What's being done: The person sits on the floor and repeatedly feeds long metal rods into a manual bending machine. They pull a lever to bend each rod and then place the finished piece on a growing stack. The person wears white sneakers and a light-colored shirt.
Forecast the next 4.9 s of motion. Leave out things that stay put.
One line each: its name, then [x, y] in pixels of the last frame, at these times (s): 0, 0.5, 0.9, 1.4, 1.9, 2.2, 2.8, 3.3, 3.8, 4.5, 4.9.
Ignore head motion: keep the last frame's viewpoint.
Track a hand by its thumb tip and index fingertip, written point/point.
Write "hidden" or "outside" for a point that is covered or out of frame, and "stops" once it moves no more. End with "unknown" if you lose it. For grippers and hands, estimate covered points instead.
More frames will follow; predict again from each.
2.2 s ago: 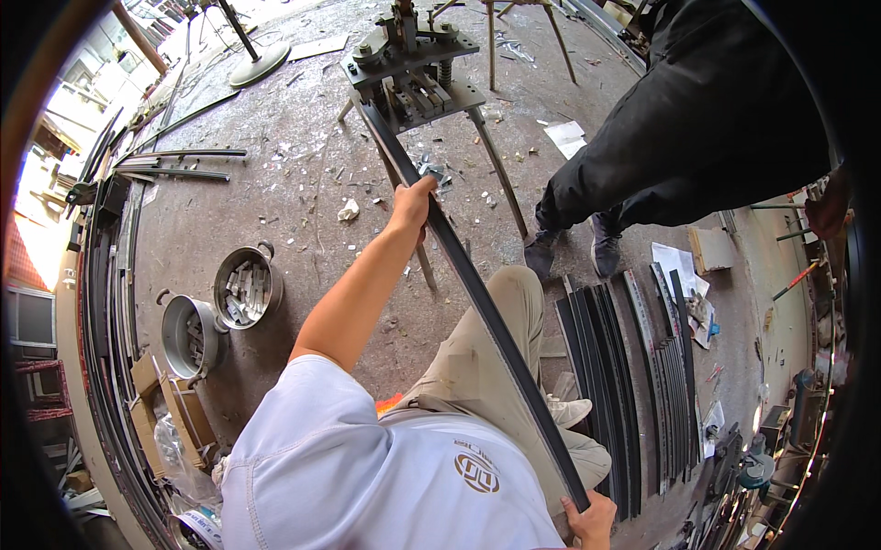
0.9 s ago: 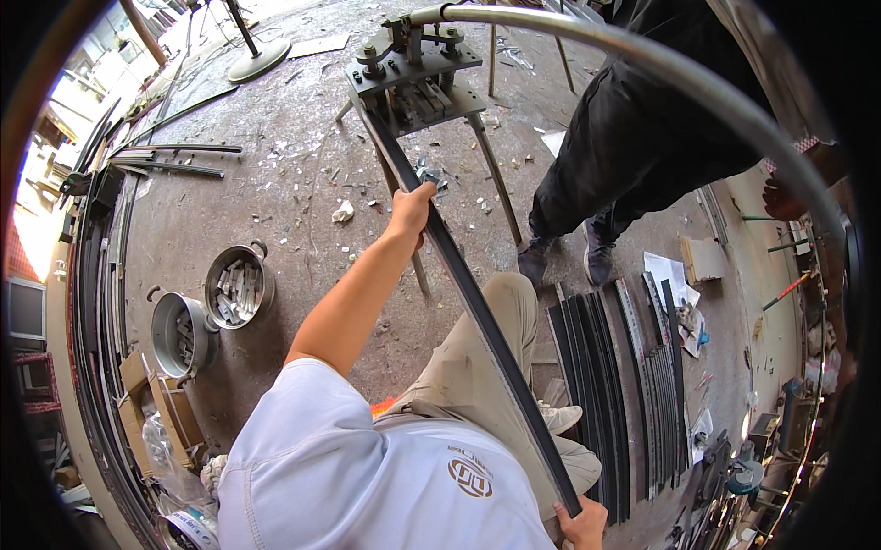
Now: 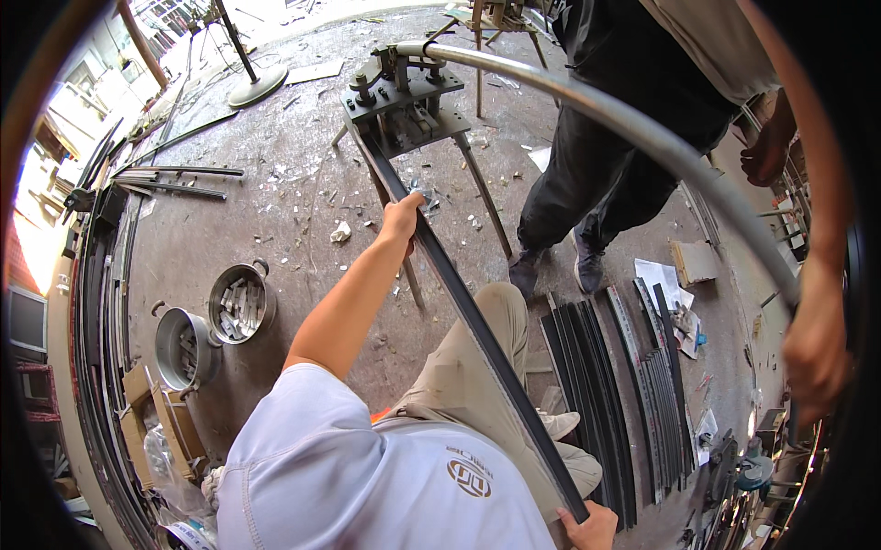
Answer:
long black metal profile with white label film: [493, 355] [501, 364] [491, 375] [546, 421] [605, 438] [599, 432] [599, 414] stops
long black metal profile with white label film: [644, 390] [644, 390] [644, 390] [644, 390] [644, 390] [644, 390] [644, 390] [635, 396] [629, 399] [710, 381] [753, 455]
left hand: [420, 200]/[416, 208] [419, 186]/[416, 195] [414, 190]/[411, 201] [509, 291]/[510, 307] [488, 374]/[499, 332] [479, 368]/[486, 334] [479, 362]/[491, 335] [478, 356]/[488, 330] [482, 353]/[492, 328] [474, 363]/[480, 336] [475, 359]/[485, 336]
right hand: [561, 509]/[576, 507] [578, 530]/[597, 522] [554, 514]/[573, 508] [576, 505]/[593, 494] [609, 481]/[625, 466] [603, 459]/[614, 447] [624, 422]/[627, 423] [625, 395]/[638, 388] [626, 402]/[641, 394] [698, 410]/[710, 407] [759, 444]/[761, 451]

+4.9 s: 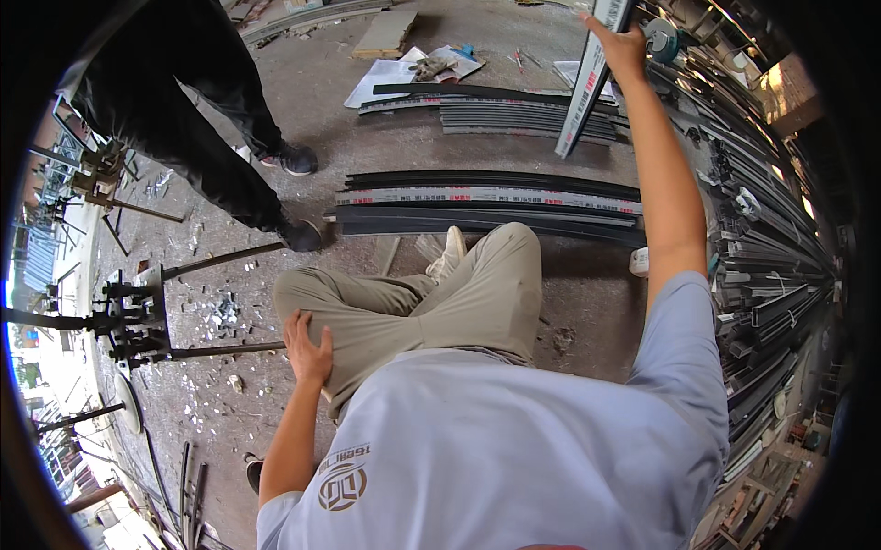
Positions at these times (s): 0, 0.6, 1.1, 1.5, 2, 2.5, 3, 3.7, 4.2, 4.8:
long black metal profile with white label film: [606, 34] [617, 38] [596, 37] [500, 22] [432, 70] [347, 154] [319, 257] [290, 256] [282, 258] [279, 255]
left hand: [326, 330]/[309, 314] [326, 326]/[310, 311] [329, 328]/[312, 313] [333, 328]/[315, 314] [336, 321]/[317, 306] [325, 278]/[314, 268] [242, 251]/[263, 255] [191, 267]/[214, 263] [190, 266]/[210, 264] [192, 266]/[203, 266]
right hand: [585, 22]/[601, 22] [606, 15]/[622, 15] [573, 21]/[589, 19] [479, 56]/[490, 51] [435, 99]/[442, 81] [409, 185]/[406, 162] [459, 270]/[457, 248] [513, 245]/[526, 229] [487, 239]/[502, 222] [469, 241]/[485, 222]

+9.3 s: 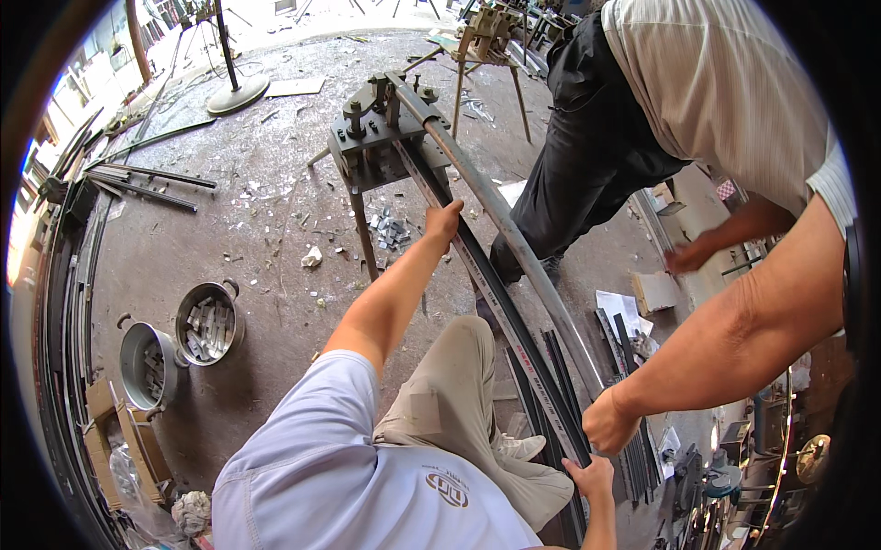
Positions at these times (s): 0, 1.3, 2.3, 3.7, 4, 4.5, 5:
long black metal profile with white label film: [511, 319] [502, 357] [497, 343] [494, 356] [496, 352] [491, 342] [494, 342]
left hand: [457, 202]/[453, 212] [460, 248]/[455, 258] [466, 231]/[462, 237] [451, 250]/[445, 260] [447, 240]/[443, 249] [440, 224]/[439, 236] [442, 226]/[440, 238]
right hand: [566, 462]/[582, 466] [562, 501]/[576, 495] [534, 493]/[548, 497] [557, 501]/[574, 504] [560, 498]/[576, 500] [558, 490]/[574, 489] [562, 489]/[577, 488]

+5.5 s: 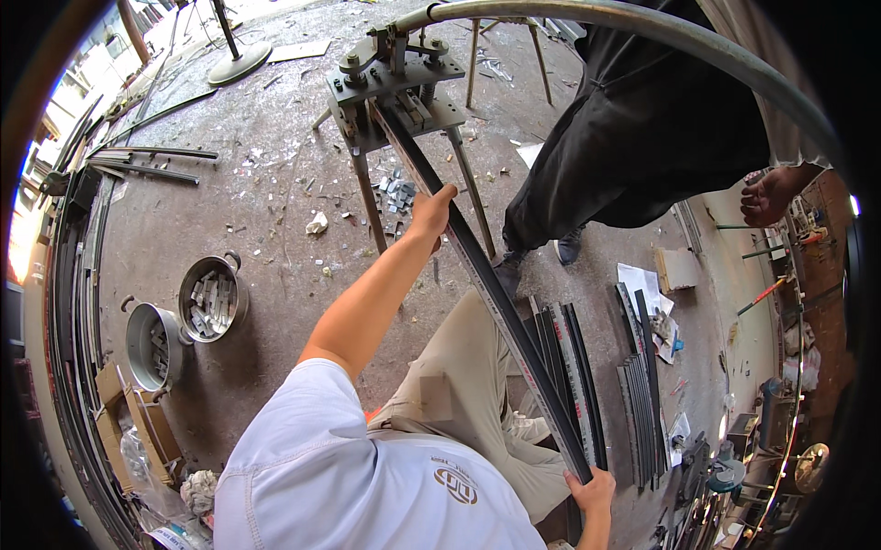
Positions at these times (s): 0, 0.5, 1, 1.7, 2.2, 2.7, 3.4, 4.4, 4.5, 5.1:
long black metal profile with white label film: [507, 316] [508, 318] [503, 306] [505, 322] [505, 327] [517, 334] [529, 321] [509, 328] [516, 329] [701, 373]
left hand: [453, 189]/[451, 203] [453, 187]/[449, 199] [453, 189]/[449, 200] [445, 189]/[445, 203] [439, 186]/[440, 196] [453, 187]/[449, 200] [457, 164]/[460, 185] [451, 197]/[450, 214] [469, 214]/[472, 234] [579, 389]/[567, 366]
right hand: [565, 475]/[584, 477] [566, 476]/[583, 476] [567, 472]/[587, 466] [563, 474]/[581, 478] [563, 474]/[578, 472] [568, 475]/[583, 476] [594, 492]/[611, 489] [568, 484]/[582, 478] [573, 482]/[587, 476] [699, 462]/[717, 449]

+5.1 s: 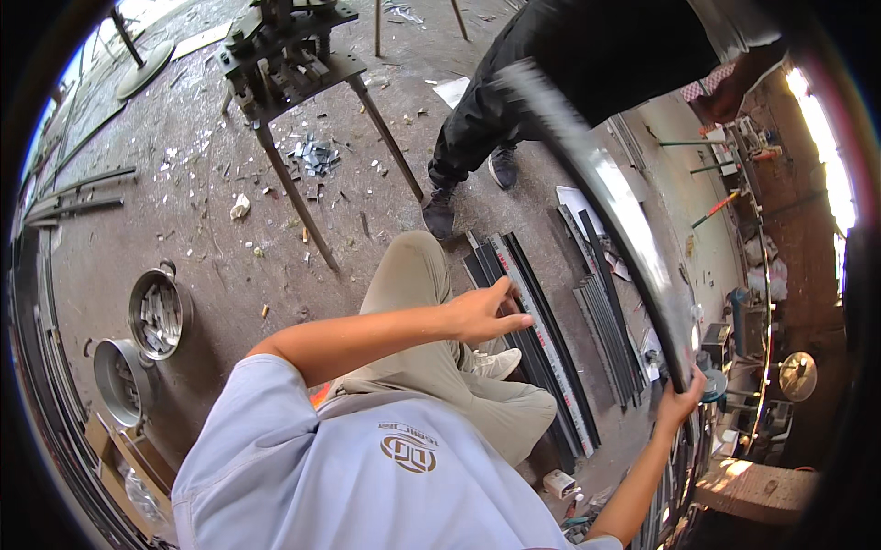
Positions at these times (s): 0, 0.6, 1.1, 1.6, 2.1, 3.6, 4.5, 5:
long black metal profile with white label film: [661, 289] [717, 409] [657, 375] [546, 277] [486, 260] [465, 246] [462, 254] [456, 254]
left hand: [528, 321]/[513, 298] [485, 366]/[474, 351] [534, 372]/[531, 333] [530, 237]/[525, 235] [438, 176]/[429, 185] [400, 129]/[391, 140] [390, 127]/[382, 137] [379, 133]/[377, 137]
right hand: [676, 380]/[692, 366] [727, 399]/[728, 398] [680, 383]/[671, 366] [605, 387]/[593, 371] [576, 424]/[588, 414] [550, 397]/[574, 391] [542, 398]/[565, 392] [540, 397]/[562, 392]

